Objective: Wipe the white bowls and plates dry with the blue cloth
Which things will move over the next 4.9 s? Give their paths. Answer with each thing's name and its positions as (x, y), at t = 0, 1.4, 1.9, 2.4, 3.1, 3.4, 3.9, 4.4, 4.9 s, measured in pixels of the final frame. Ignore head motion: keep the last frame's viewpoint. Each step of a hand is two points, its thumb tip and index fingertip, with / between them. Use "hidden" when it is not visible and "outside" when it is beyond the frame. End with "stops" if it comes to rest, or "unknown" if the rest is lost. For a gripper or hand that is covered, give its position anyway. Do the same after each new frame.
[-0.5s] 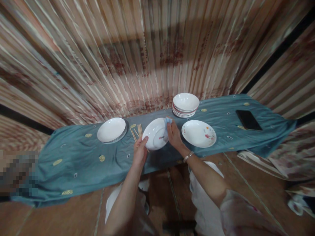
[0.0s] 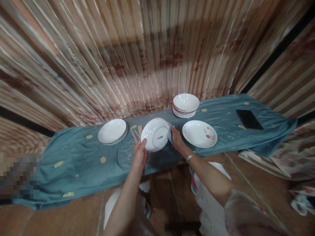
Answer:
white floral dish: (156, 134) (154, 137) (154, 138) (151, 140) (143, 139) (143, 140) (150, 135) stops
blue cloth: (170, 132) (158, 124) (152, 130) (152, 131) (160, 137) (160, 138) (166, 127) (159, 135) (158, 136)
left hand: (147, 139)/(148, 137) (143, 133)/(145, 132) (143, 135)/(145, 136) (141, 136)/(142, 141) (129, 137)/(130, 140) (128, 137)/(129, 139) (136, 134)/(138, 133) (137, 133)/(141, 131) (138, 131)/(141, 131)
right hand: (171, 125)/(167, 130) (159, 124)/(154, 120) (152, 132)/(148, 126) (152, 133)/(147, 126) (160, 132)/(156, 131) (160, 133)/(155, 133) (165, 127)/(162, 127) (160, 138)/(158, 131) (159, 141)/(157, 130)

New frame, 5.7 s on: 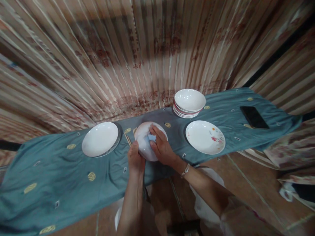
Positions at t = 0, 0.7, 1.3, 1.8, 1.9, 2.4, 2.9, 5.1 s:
white floral dish: (151, 140) (152, 141) (160, 137) (162, 143) (162, 141) (155, 141) (152, 145) (167, 143)
blue cloth: (152, 138) (159, 152) (150, 150) (159, 123) (160, 121) (166, 131) (166, 136) (160, 141)
left hand: (139, 140)/(141, 139) (139, 139)/(140, 139) (147, 142)/(149, 139) (153, 144)/(155, 145) (154, 144)/(155, 144) (147, 141)/(147, 142) (134, 148)/(136, 140) (163, 145)/(166, 145)
right hand: (151, 142)/(148, 130) (160, 156)/(156, 142) (151, 154)/(143, 142) (160, 125)/(152, 121) (161, 121)/(153, 120) (167, 125)/(160, 128) (165, 131)/(158, 131) (162, 144)/(153, 131)

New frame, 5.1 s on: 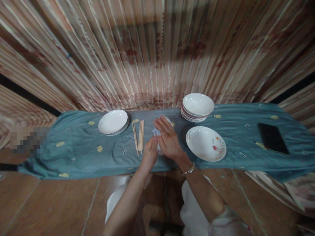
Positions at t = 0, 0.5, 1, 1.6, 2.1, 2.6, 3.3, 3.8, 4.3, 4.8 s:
white floral dish: (163, 136) (163, 135) (159, 135) (154, 136) (153, 135) (156, 135) (165, 132) (166, 134) (166, 133) (161, 133)
blue cloth: (156, 132) (162, 115) (171, 127) (168, 134) (164, 140) (154, 145) (161, 130) (160, 116) (175, 121) (172, 128)
left hand: (159, 136)/(162, 138) (157, 138)/(162, 141) (151, 133)/(154, 134) (141, 134)/(144, 128) (140, 133)/(144, 127) (143, 133)/(148, 128) (158, 132)/(161, 131) (160, 132)/(165, 137) (159, 132)/(163, 140) (151, 128)/(156, 130)
right hand: (158, 135)/(152, 122) (161, 114)/(158, 118) (170, 122)/(166, 127) (169, 132)/(166, 128) (161, 145)/(166, 132) (155, 150)/(152, 136) (161, 136)/(157, 124) (160, 116)/(156, 118) (170, 114)/(168, 119) (171, 119)/(170, 125)

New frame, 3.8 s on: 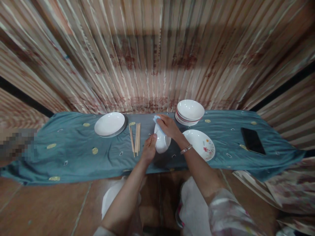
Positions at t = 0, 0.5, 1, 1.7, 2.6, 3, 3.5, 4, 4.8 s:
white floral dish: (162, 136) (162, 135) (157, 135) (152, 134) (149, 132) (150, 131) (153, 129) (152, 131) (153, 132)
blue cloth: (157, 119) (170, 124) (168, 131) hidden (151, 138) (145, 138) (151, 131) (156, 123) (164, 130)
left hand: (157, 134)/(161, 139) (156, 134)/(160, 142) (148, 130)/(152, 132) (137, 133)/(140, 128) (137, 133)/(142, 128) (140, 132)/(146, 128) (145, 131)/(150, 129) stops
right hand: (157, 119)/(153, 121) (165, 117)/(163, 122) (166, 123)/(165, 128) unknown

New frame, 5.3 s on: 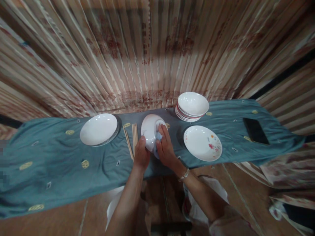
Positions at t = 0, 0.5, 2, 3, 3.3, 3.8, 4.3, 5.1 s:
white floral dish: (153, 133) (160, 135) (160, 129) (160, 134) (159, 134) (159, 136) (160, 138) (161, 140)
blue cloth: (158, 136) (168, 121) (165, 141) (166, 154) (169, 155) (169, 166) (170, 143) (152, 150)
right hand: (158, 142)/(159, 126) (167, 124)/(165, 112) (156, 146)/(163, 129) (168, 139)/(160, 143) (169, 139)/(161, 146) (160, 154)/(160, 166) (166, 138)/(162, 138) (156, 153)/(151, 151)

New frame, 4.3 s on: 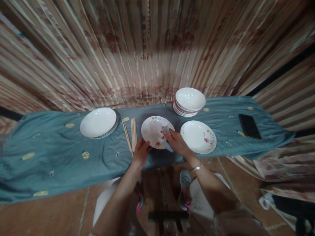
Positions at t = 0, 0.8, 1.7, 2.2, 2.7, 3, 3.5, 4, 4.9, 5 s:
blue cloth: (167, 136) (149, 142) (150, 122) (162, 124) (166, 137) (162, 143) (153, 139) (153, 130) (159, 140) (157, 139)
left hand: (151, 141)/(148, 136) (150, 141)/(150, 136) (153, 143)/(150, 134) stops
right hand: (162, 131)/(159, 132) (153, 145)/(148, 144) (154, 131)/(149, 123) (164, 131)/(161, 126) (167, 139)/(169, 141) (163, 144)/(167, 147) (156, 143)/(148, 138) (157, 134)/(150, 126) (162, 145)/(157, 143) (160, 145)/(154, 144)

